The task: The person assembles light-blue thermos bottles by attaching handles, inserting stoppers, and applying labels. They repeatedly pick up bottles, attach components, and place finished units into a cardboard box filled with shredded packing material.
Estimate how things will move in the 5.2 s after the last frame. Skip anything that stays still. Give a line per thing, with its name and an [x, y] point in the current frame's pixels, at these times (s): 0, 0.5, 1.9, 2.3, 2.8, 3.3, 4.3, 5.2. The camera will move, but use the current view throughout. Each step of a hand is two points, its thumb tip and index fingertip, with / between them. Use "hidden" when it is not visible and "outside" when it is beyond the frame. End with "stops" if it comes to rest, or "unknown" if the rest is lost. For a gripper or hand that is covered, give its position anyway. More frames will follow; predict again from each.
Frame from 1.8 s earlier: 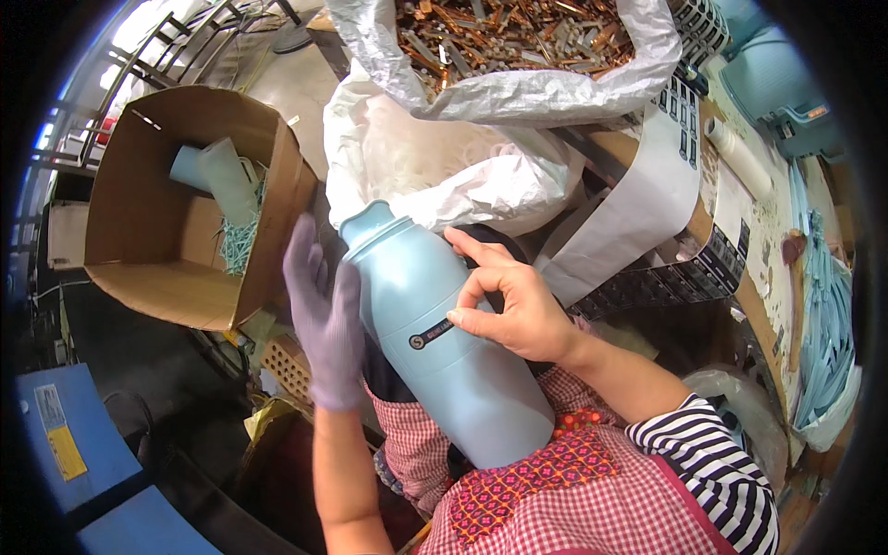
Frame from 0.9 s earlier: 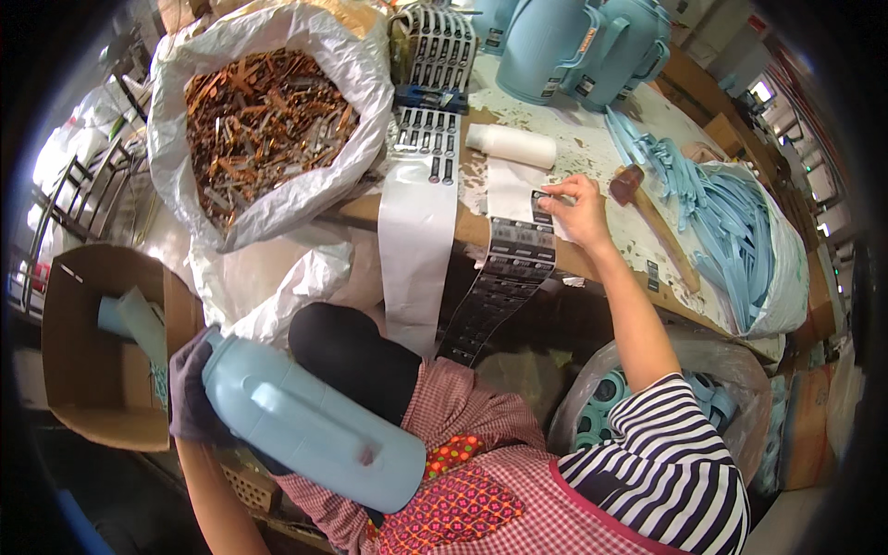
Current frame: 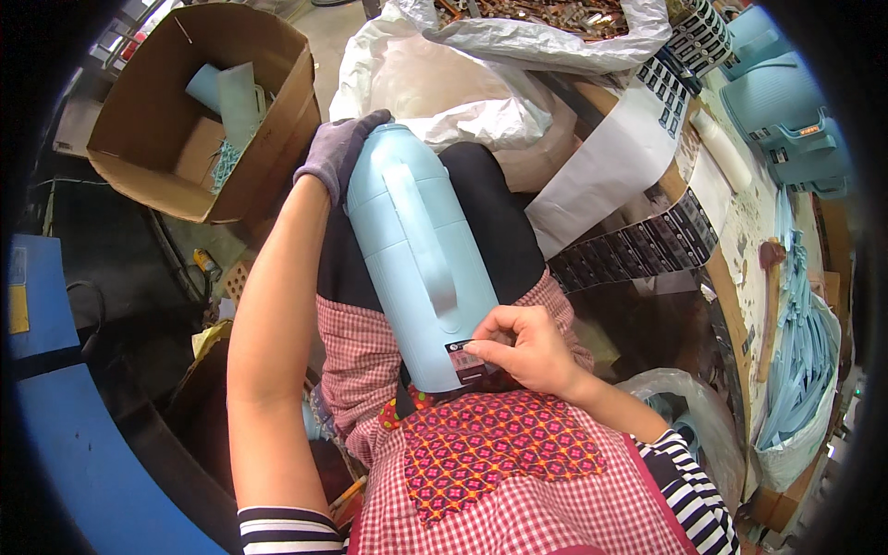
light-blue thermos shell: [419, 257] [378, 272] [387, 241] [402, 270] [380, 197] [483, 206] [497, 275] [444, 296]
barcode sticker: [468, 361] [402, 368] [444, 267] [467, 312] hidden hidden hidden hidden
light-blue threaded base ring: hidden hidden [571, 302] [591, 258] [624, 232] hidden hidden hidden
light-blue carrying handle: hidden hidden hidden hidden hidden [793, 207] outside [415, 96]
left hand: [382, 118]/[378, 132] [328, 122]/[349, 138] [215, 260]/[247, 230] [233, 286]/[254, 258] [157, 208]/[181, 174] [292, 333]/[252, 213] [563, 93]/outside [367, 226]/[377, 229]
right hand: [468, 346]/[476, 345] [485, 311]/[523, 268] [561, 327]/[582, 299] [556, 350]/[586, 289] [628, 268]/[631, 229] [783, 205]/[780, 205] [593, 52]/[585, 66] [490, 162]/[483, 216]

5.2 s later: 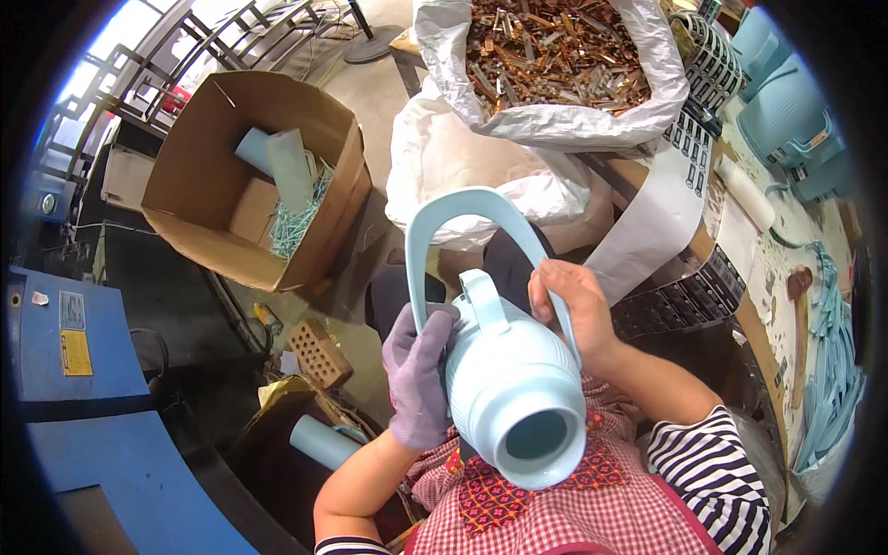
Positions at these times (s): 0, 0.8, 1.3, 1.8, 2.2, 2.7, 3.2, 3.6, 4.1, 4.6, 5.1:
light-blue thermos shell: [511, 382] [839, 210] hidden hidden hidden [773, 75] stops
light-blue thermos shell: [327, 444] [327, 444] [327, 444] [340, 440] [292, 418] [338, 403] [202, 248] [131, 302] [360, 536] [489, 525] [486, 489]
light-blue carrying handle: [472, 201] [841, 186] hidden hidden hidden hidden hidden hidden hidden hidden hidden
translucent white gasket ring: hidden hidden hidden hidden hidden hidden hidden [479, 169] [456, 375] hidden hidden
left hand: [443, 321]/[450, 320] [297, 283]/[301, 271] [327, 451]/[329, 449] [311, 432]/[299, 427] [322, 447]/[321, 455] [244, 407]/[251, 378] [147, 302]/[143, 292] [153, 413]/[127, 378] [456, 466]/[402, 410] [495, 486]/[468, 445] [328, 492]/[304, 349]

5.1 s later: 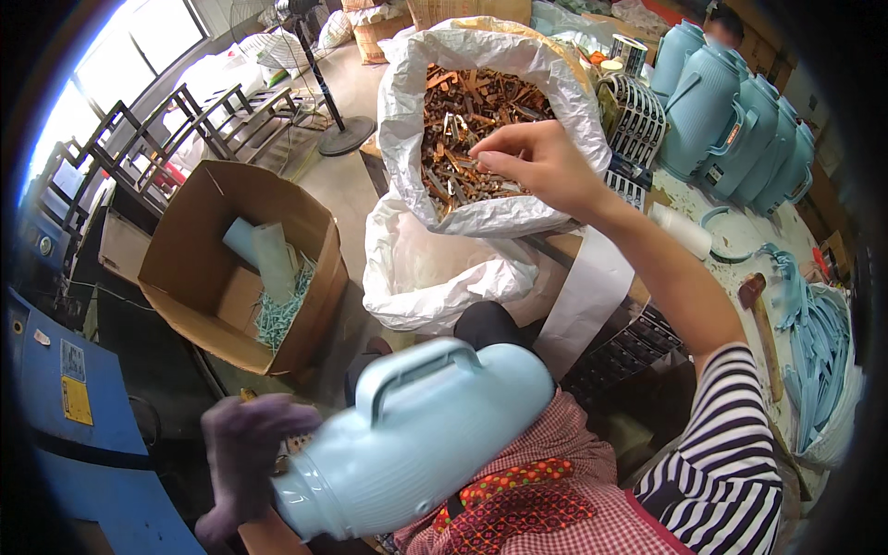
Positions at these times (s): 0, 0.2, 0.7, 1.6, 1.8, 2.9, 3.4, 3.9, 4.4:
light-blue thermos shell: [416, 441] [448, 463] [436, 418] [437, 426] [442, 427] [444, 426] [461, 446] [460, 444] [454, 445]
small copper trim strip: hidden [447, 158] [438, 403] [425, 401] [430, 405] [430, 465] hidden hidden hidden
small copper trim strip: hidden hidden hidden hidden hidden hidden [464, 157] [437, 393] [427, 403]
left hand: [328, 519]/[304, 412] [404, 493]/[367, 446] [446, 454]/[432, 438] [488, 465]/[471, 449] [464, 473]/[462, 448] [434, 484]/[414, 461] [416, 430]/[421, 406] [420, 395]/[424, 383] [412, 394]/[418, 376]
right hand: [482, 169]/[475, 165] [447, 166]/[463, 163] [435, 402]/[427, 391] [437, 407]/[435, 404] [443, 410]/[441, 404] [471, 471]/[445, 446] [464, 165]/[468, 159] [448, 392]/[445, 384] [452, 403]/[448, 392]

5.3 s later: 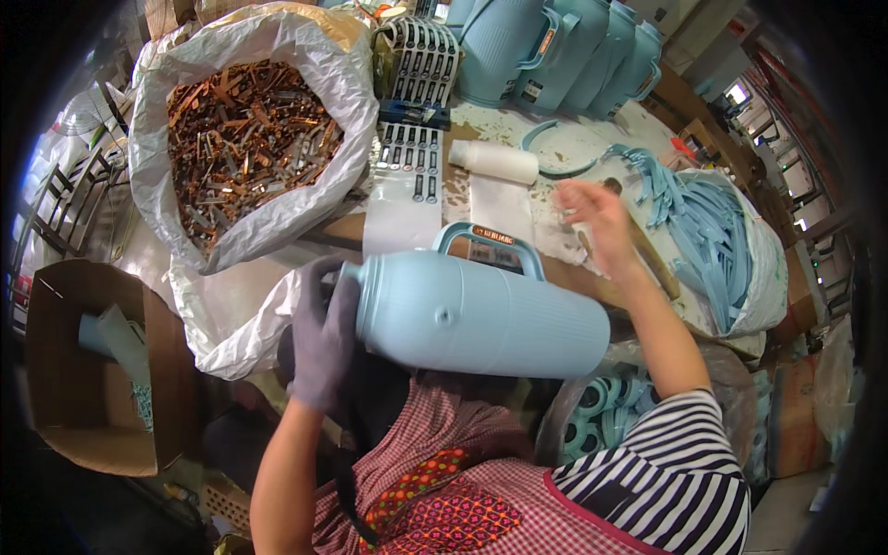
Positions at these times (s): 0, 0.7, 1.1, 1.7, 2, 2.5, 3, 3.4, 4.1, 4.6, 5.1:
light-blue thermos shell: [479, 316] [493, 317] [496, 316] [287, 442] [296, 448] [294, 435] [277, 435] [278, 431] [310, 450] [283, 451] [320, 420]
wooden-handled mallet: [641, 243] [541, 196] [485, 210] [639, 220] stops
narrow black brand sticker: hidden hidden hidden [417, 184] [430, 187] [439, 190] [268, 441] [271, 431] hidden hidden hidden
barcode sticker: hidden hidden hidden hidden hidden hidden hidden hidden hidden [485, 237] [410, 432]
left hand: [341, 286]/[338, 264] [359, 269]/[366, 259] [358, 271]/[362, 261] [167, 395]/[179, 410] [193, 369]/[203, 384] [198, 399]/[196, 391] [242, 426]/[217, 402] [249, 431]/[216, 402] [289, 384]/[248, 344] [161, 396]/[182, 360] [215, 337]/[221, 348]
right hand: [565, 209]/[563, 194] [527, 238]/[513, 201] [475, 234]/[469, 216] [444, 188]/[441, 173] [425, 185]/[428, 170] [423, 203]/[431, 199] [280, 430]/[286, 427] [285, 420]/[294, 420] [392, 358]/[405, 356] [476, 242]/[484, 225] [421, 429]/[423, 425]

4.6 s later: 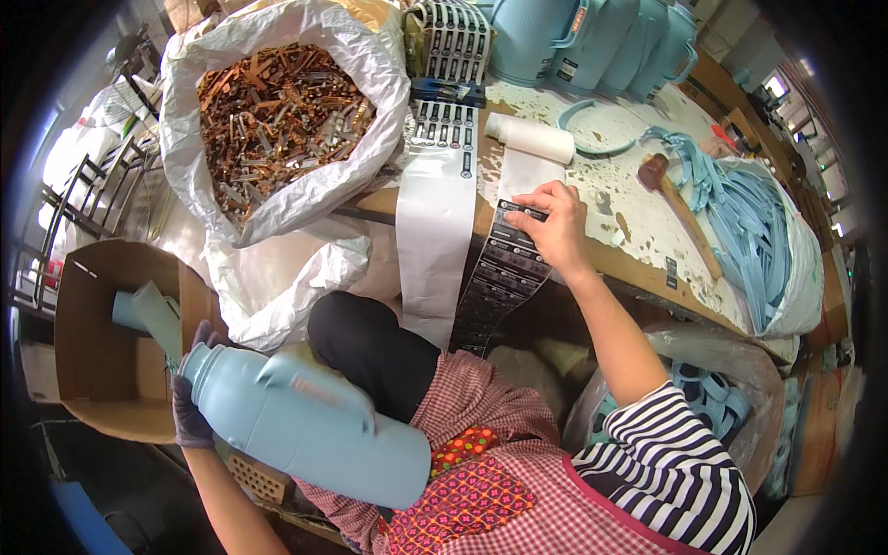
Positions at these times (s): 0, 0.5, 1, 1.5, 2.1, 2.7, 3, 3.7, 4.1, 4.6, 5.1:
light-blue thermos shell: [308, 423] [346, 398] [343, 400] [333, 415] [281, 382] [339, 361] [404, 376] [334, 376] [264, 480] [325, 488] [345, 464]
small copper trim strip: hidden hidden hidden hidden hidden hidden [467, 489] [264, 446] [191, 412] hidden hidden
barcode sticker: [518, 214] [434, 408] [413, 462] [397, 464] [295, 402] [379, 368] [461, 405] hidden hidden hidden hidden
light-blue threaded base ring: hidden hidden hidden hidden hidden [609, 407] [570, 347] [483, 316] hidden hidden hidden
light-blue carrying handle: [576, 142] [576, 142] [576, 142] [576, 142] [576, 142] [576, 142] [576, 142] [576, 142] [573, 129] [290, 265] [223, 345]
left hand: [189, 367]/[213, 334] [248, 312]/[253, 323] [257, 313]/[252, 326] [251, 319]/[245, 328] [209, 377]/[202, 355] [203, 395]/[214, 369] [240, 412]/[258, 385] [176, 471]/[159, 433] [203, 537]/[173, 519] [237, 366]/[197, 313] [265, 448]/[272, 439]
right hand: [507, 219]/[516, 202] [445, 406]/[447, 401] [401, 452]/[403, 447] [396, 465]/[379, 398] [606, 420]/[608, 421] [605, 411]/[618, 403] [569, 405]/[583, 360] [490, 340]/[473, 312] [578, 148]/[571, 140] [317, 303]/[311, 244] [322, 389]/[326, 383]

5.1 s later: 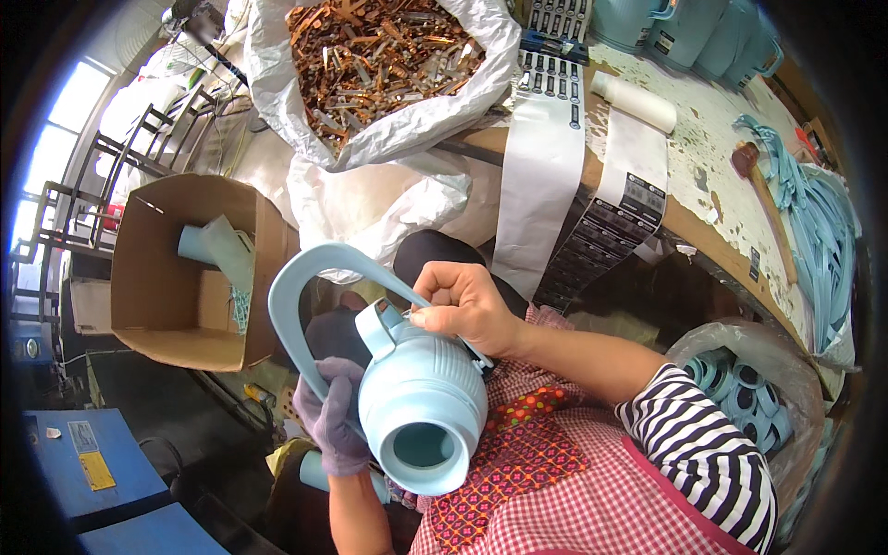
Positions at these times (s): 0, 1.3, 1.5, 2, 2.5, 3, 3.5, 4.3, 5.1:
light-blue thermos shell: [422, 402] [332, 363] [729, 47] [711, 39] stops
light-blue thermos shell: [322, 472] [322, 472] [322, 472] [322, 472] [322, 472] [347, 478] [335, 498] [224, 398] [212, 397]
light-blue carrying handle: [312, 264] [84, 438] outside hidden hidden hidden hidden hidden hidden
white backing strip of brand stickers: [540, 173] [540, 173] [540, 173] [540, 171] [560, 212] [551, 186] stops
left hand: [337, 376]/[346, 368] [275, 310]/[244, 280] [343, 257]/[343, 226] [515, 194]/[507, 197] [520, 315]/[495, 281] [388, 495]/[385, 498] [367, 516]/[372, 514] [199, 479]/[176, 485] [135, 449]/[130, 436]
right hand: [414, 319]/[419, 314] [442, 278]/[428, 267] [753, 106]/[747, 110] [656, 46]/[673, 33] [580, 47]/[575, 40] [617, 127]/[607, 113] [352, 342]/[338, 338] [286, 284]/[292, 308] [367, 201]/[362, 198]

